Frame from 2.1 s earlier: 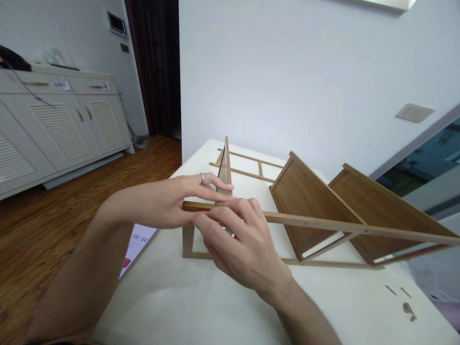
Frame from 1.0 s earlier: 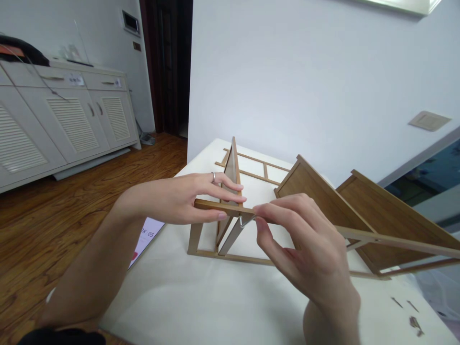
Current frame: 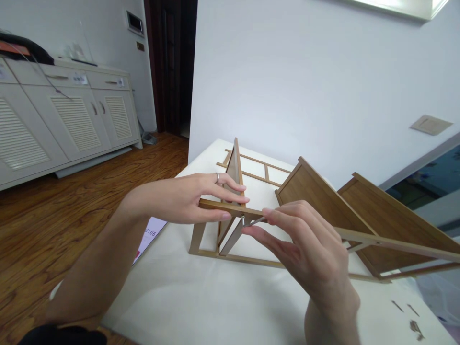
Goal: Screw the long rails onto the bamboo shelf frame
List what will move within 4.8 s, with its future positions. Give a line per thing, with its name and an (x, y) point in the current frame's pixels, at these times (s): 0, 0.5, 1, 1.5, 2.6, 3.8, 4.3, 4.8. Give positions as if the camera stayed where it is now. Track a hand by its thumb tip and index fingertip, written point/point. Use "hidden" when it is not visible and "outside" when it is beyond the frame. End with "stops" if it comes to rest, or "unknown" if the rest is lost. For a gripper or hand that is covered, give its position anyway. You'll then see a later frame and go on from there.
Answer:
bamboo shelf frame: (322, 205) (323, 206) (323, 208) (321, 213) (320, 225) (321, 224) (323, 225) (325, 226)
metal hex key: (251, 223) (255, 226) (256, 228) (254, 229) (243, 225) stops
right hand: (253, 226)/(264, 220) (254, 227)/(276, 245) (252, 228)/(277, 246) (251, 229)/(274, 255) (244, 228)/(248, 256) (241, 233)/(243, 256) (243, 239)/(238, 249) (249, 240)/(238, 243)

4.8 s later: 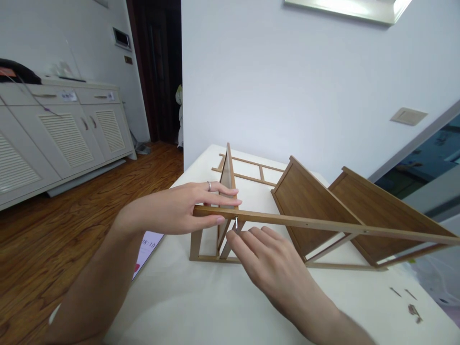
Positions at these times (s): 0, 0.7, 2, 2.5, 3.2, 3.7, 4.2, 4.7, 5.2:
bamboo shelf frame: (310, 220) (312, 222) (303, 221) (301, 221) (293, 202) (297, 196) (296, 205) stops
metal hex key: (236, 225) (236, 222) hidden hidden hidden (240, 222) (248, 225) stops
right hand: (244, 241)/(233, 245) (232, 250)/(229, 245) (214, 228)/(215, 224) (219, 220)/(211, 216) (236, 211)/(236, 221) (247, 214)/(251, 217) (260, 220)/(263, 225) (264, 222)/(262, 231) (254, 227)/(255, 219)

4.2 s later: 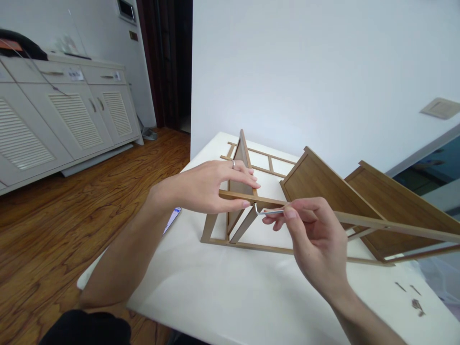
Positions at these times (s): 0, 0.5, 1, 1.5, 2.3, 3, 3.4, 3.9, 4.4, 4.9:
bamboo shelf frame: (325, 194) (325, 189) (325, 192) (323, 206) (326, 208) (328, 209) (329, 209) (329, 205) (326, 209) (325, 208)
metal hex key: (270, 212) (267, 212) (266, 212) (258, 215) (255, 211) (255, 214) (255, 211) (255, 209) (255, 209) hidden
left hand: (249, 203)/(260, 192) (248, 204)/(258, 191) (248, 204)/(258, 189) (247, 202)/(258, 190) (247, 203)/(258, 190) (250, 206)/(258, 189) (247, 182)/(260, 190) (244, 184)/(258, 191) (241, 185)/(258, 191) (238, 183)/(260, 190)
right hand: (284, 208)/(287, 212) (287, 210)/(284, 219) (275, 214)/(280, 206) (265, 220)/(269, 222) (251, 220)/(252, 222) (262, 233)/(256, 227) (260, 240)/(254, 231) (255, 237)/(259, 239) (240, 222)/(247, 227) (234, 219)/(241, 225)

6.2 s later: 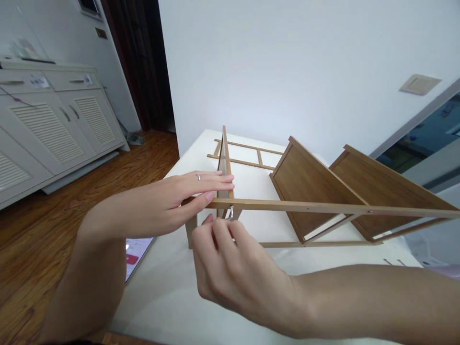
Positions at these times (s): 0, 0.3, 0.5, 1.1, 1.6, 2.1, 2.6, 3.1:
bamboo shelf frame: (309, 205) (315, 199) (316, 197) (313, 193) (305, 188) stops
right hand: (210, 240)/(210, 232) (218, 240)/(212, 226) (216, 249)/(208, 225) (215, 236)/(213, 230) (216, 233)/(216, 229) (212, 223)/(217, 217) (209, 221)/(236, 221) (205, 219)/(215, 247)

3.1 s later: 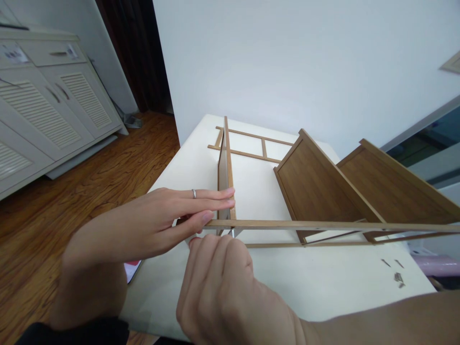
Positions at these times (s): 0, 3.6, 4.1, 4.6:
bamboo shelf frame: (318, 215) (307, 209) stops
metal hex key: (232, 234) hidden (236, 244) (251, 239)
left hand: (212, 216)/(234, 204) (209, 210)/(235, 216) (208, 209)/(236, 214) (209, 207)/(239, 211)

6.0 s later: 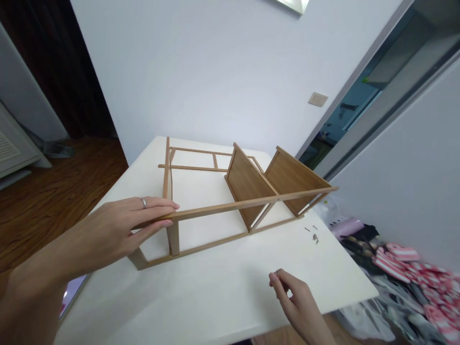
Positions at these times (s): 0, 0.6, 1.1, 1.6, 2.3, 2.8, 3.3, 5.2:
bamboo shelf frame: (248, 199) (258, 204) (262, 204) (262, 204) (262, 204) (244, 192) (250, 179) (257, 199)
left hand: (167, 223)/(178, 211) (165, 228)/(166, 218) (154, 209)/(156, 211) (211, 215)/(203, 196) (197, 190)/(183, 194) (169, 159)/(155, 154) (156, 146)/(148, 143) (175, 126)/(149, 120)
right hand: (270, 273)/(272, 292) (279, 277)/(282, 295) (284, 271)/(288, 287) (288, 248)/(275, 246) (347, 187)/(350, 196) (294, 169)/(298, 166) (311, 160)/(314, 162) (334, 128)/(351, 135)

